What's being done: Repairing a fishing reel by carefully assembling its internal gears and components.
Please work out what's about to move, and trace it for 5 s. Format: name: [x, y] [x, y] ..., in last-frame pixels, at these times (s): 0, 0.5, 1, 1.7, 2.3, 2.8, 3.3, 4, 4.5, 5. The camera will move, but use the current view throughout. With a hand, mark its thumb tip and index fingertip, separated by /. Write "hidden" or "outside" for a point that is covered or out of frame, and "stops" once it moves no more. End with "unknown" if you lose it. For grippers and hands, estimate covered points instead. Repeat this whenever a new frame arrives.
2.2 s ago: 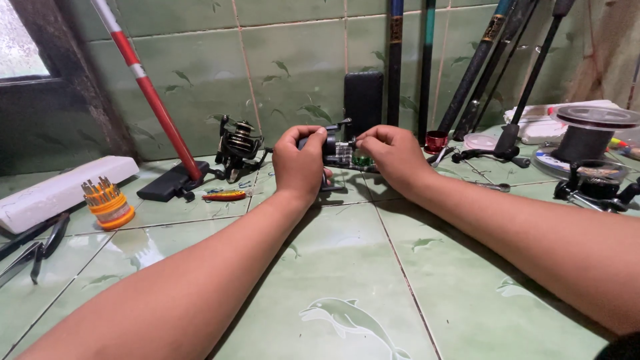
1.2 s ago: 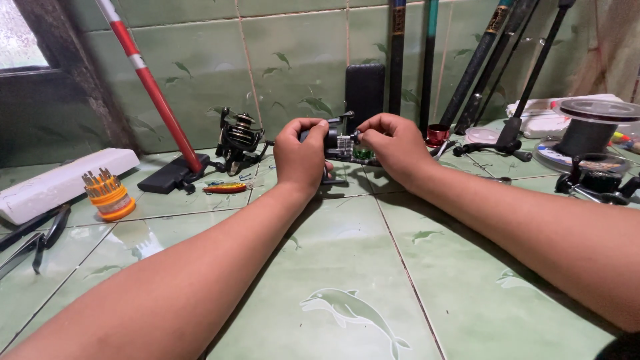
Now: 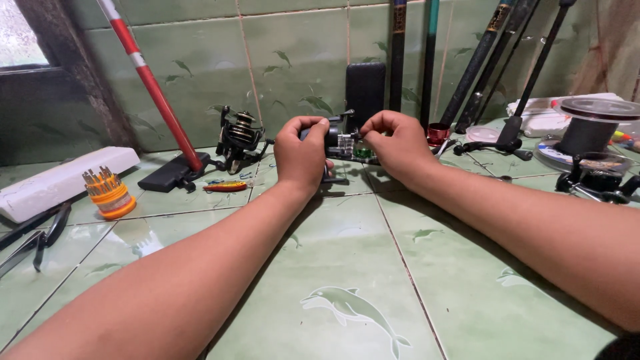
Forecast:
black drag knob: [357, 134] [356, 134] [374, 127] [400, 118] hidden hidden hidden hidden hidden hidden
left hand: [322, 121]/[324, 121] [320, 121]/[323, 121] [320, 121]/[323, 122] [315, 122]/[318, 123] [319, 120]/[322, 124] [318, 120]/[321, 123] [304, 121]/[306, 125] stops
right hand: [367, 135]/[360, 129] [367, 133]/[360, 133] [352, 134]/[352, 125] [398, 123]/[398, 113] [356, 136]/[353, 126] [366, 128]/[365, 119] [370, 145]/[369, 136] [391, 126]/[384, 124] [381, 144]/[378, 141] [378, 131]/[377, 118]

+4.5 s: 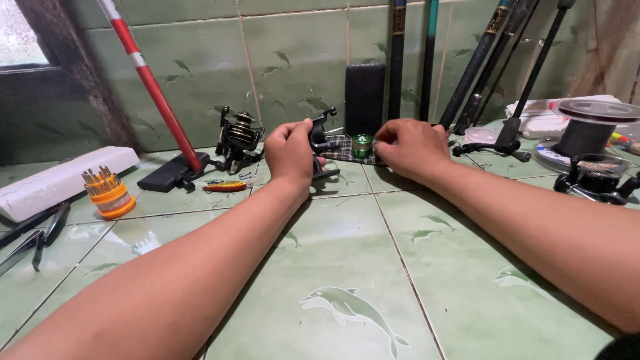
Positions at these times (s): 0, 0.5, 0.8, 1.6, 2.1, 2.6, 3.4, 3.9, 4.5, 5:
black spinning reel body: [317, 139] [318, 138] [318, 138] [317, 138] [317, 140] [330, 153] [331, 168] stops
green reel spool: [362, 146] [362, 146] [362, 146] [362, 146] [360, 143] [364, 143] [367, 131] [352, 115] [137, 190] [99, 212]
black drag knob: hidden hidden hidden hidden [361, 135] [364, 133] [368, 120] [349, 102] [136, 177] [100, 190]
left hand: [305, 122]/[308, 125] [306, 120]/[310, 125] [306, 121]/[310, 126] [305, 121]/[309, 126] [306, 122]/[309, 125] [324, 135]/[322, 139] [357, 112]/[350, 120] [293, 111]/[293, 107] [123, 177]/[117, 180] [79, 187]/[80, 195]
right hand: [381, 144]/[378, 140] [378, 130]/[377, 117] [374, 135]/[371, 126] [362, 146]/[358, 137] [359, 152]/[358, 131] [363, 148]/[363, 125] [366, 138]/[369, 113] [347, 120]/[346, 95] [139, 197]/[133, 173] [103, 210]/[106, 181]

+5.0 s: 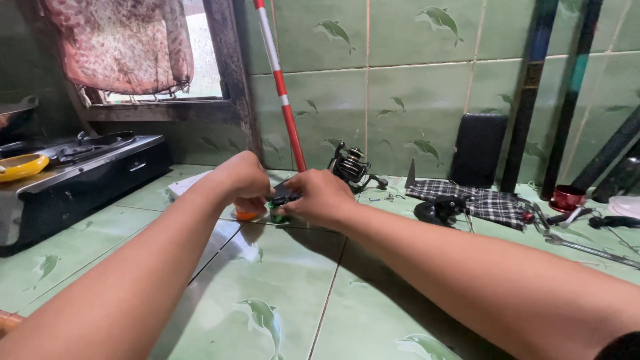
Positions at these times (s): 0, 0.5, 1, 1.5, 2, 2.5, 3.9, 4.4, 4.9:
black spinning reel body: [440, 211] [440, 211] [468, 202] [469, 199] [473, 190] [473, 183] [461, 216] stops
black reel crank handle: [313, 198] [313, 198] [313, 198] [313, 198] [313, 198] [313, 198] [313, 198] [313, 198] [300, 204]
left hand: [266, 193]/[265, 198] [379, 176]/[378, 169] [477, 215]/[475, 209] [486, 213]/[484, 189] [490, 205]/[475, 182] [497, 199]/[486, 176] [392, 168]/[383, 173] [298, 192]/[290, 189] [289, 204]/[283, 198]
right hand: [283, 212]/[285, 192] [445, 158]/[440, 152] [499, 209]/[489, 196] [500, 209]/[499, 201] [512, 198]/[510, 203] [511, 191]/[504, 182] [464, 170]/[459, 166] [325, 190]/[323, 191] [323, 196]/[327, 200]

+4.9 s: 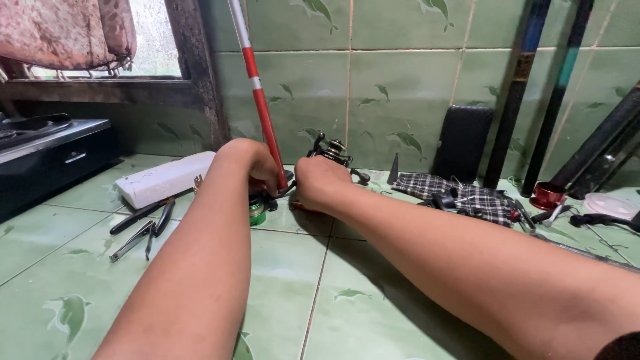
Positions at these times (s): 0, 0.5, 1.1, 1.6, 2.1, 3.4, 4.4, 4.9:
black spinning reel body: [441, 202] [441, 202] [441, 202] [441, 202] [441, 202] [441, 202] [456, 194] [464, 189]
black reel crank handle: [280, 194] [286, 166] [428, 118] outside outside hidden hidden hidden
left hand: [271, 196]/[264, 189] [277, 173]/[266, 171] [442, 113]/[436, 109] outside outside [476, 150]/[480, 150] [465, 216]/[468, 177] [466, 210]/[470, 172]
right hand: [308, 188]/[313, 192] [307, 166]/[308, 167] [485, 131]/[481, 128] outside outside [525, 182]/[519, 188] [482, 192]/[477, 179] [487, 187]/[483, 180]

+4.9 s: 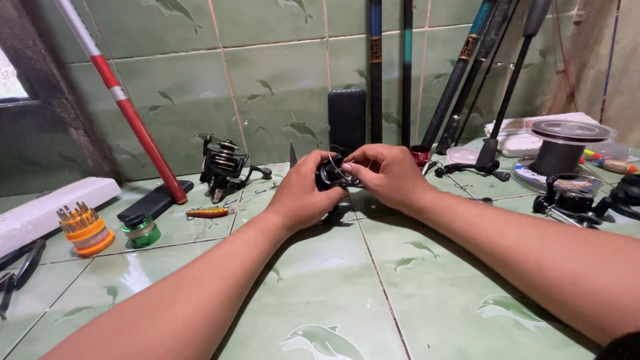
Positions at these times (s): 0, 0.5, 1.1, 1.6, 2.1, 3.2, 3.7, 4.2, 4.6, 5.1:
black spinning reel body: [332, 175] [343, 194] [343, 194] [343, 194] [343, 194] [343, 194] [343, 194] [352, 193] [354, 172] [343, 161]
black reel crank handle: hidden hidden outside outside [436, 133] [164, 200] [184, 199] [205, 198] stops
left hand: [337, 193]/[337, 157] [356, 166]/[342, 143] [510, 160]/[510, 157] [500, 143]/[502, 145] [413, 123]/[422, 98] [137, 200]/[149, 189] [219, 151]/[227, 151] [352, 172]/[345, 170] [366, 195]/[347, 164] [356, 174]/[336, 149]
right hand: [351, 169]/[346, 163] [386, 144]/[385, 145] outside outside [451, 144]/[454, 143] [192, 196]/[190, 186] [288, 140]/[282, 134] [383, 158]/[379, 158] [382, 166]/[374, 161] [437, 125]/[435, 121]

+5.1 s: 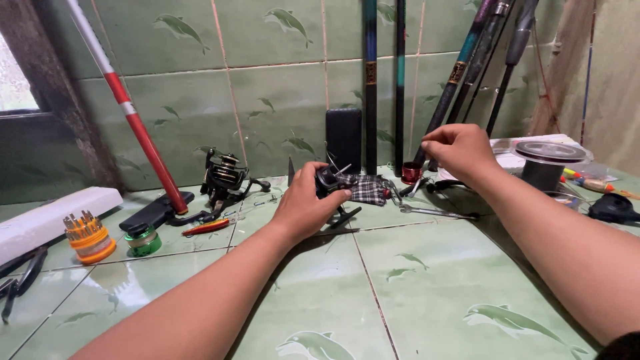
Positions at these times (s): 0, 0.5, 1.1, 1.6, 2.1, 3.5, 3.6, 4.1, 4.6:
black spinning reel body: [329, 183] [323, 179] [315, 173] [313, 168] [319, 169] [324, 174] [325, 174] [328, 173] [341, 183]
silver wrench: [438, 212] [439, 214] [444, 217] [448, 212] [413, 179] [375, 192] [375, 191] [379, 192] [386, 185]
left hand: [344, 194]/[325, 168] [344, 193]/[321, 167] [341, 183]/[315, 169] [337, 164]/[313, 166] [334, 169]/[323, 158] [318, 179]/[319, 162] [319, 179]/[320, 161] [324, 182]/[327, 161] [333, 190]/[343, 169]
right hand: [426, 146]/[424, 141] [417, 214]/[427, 207] [419, 212]/[419, 207] [423, 209]/[410, 201] [390, 169]/[384, 166] [357, 180]/[352, 176] [357, 176]/[352, 172] [359, 179]/[351, 173] [372, 181]/[367, 178]

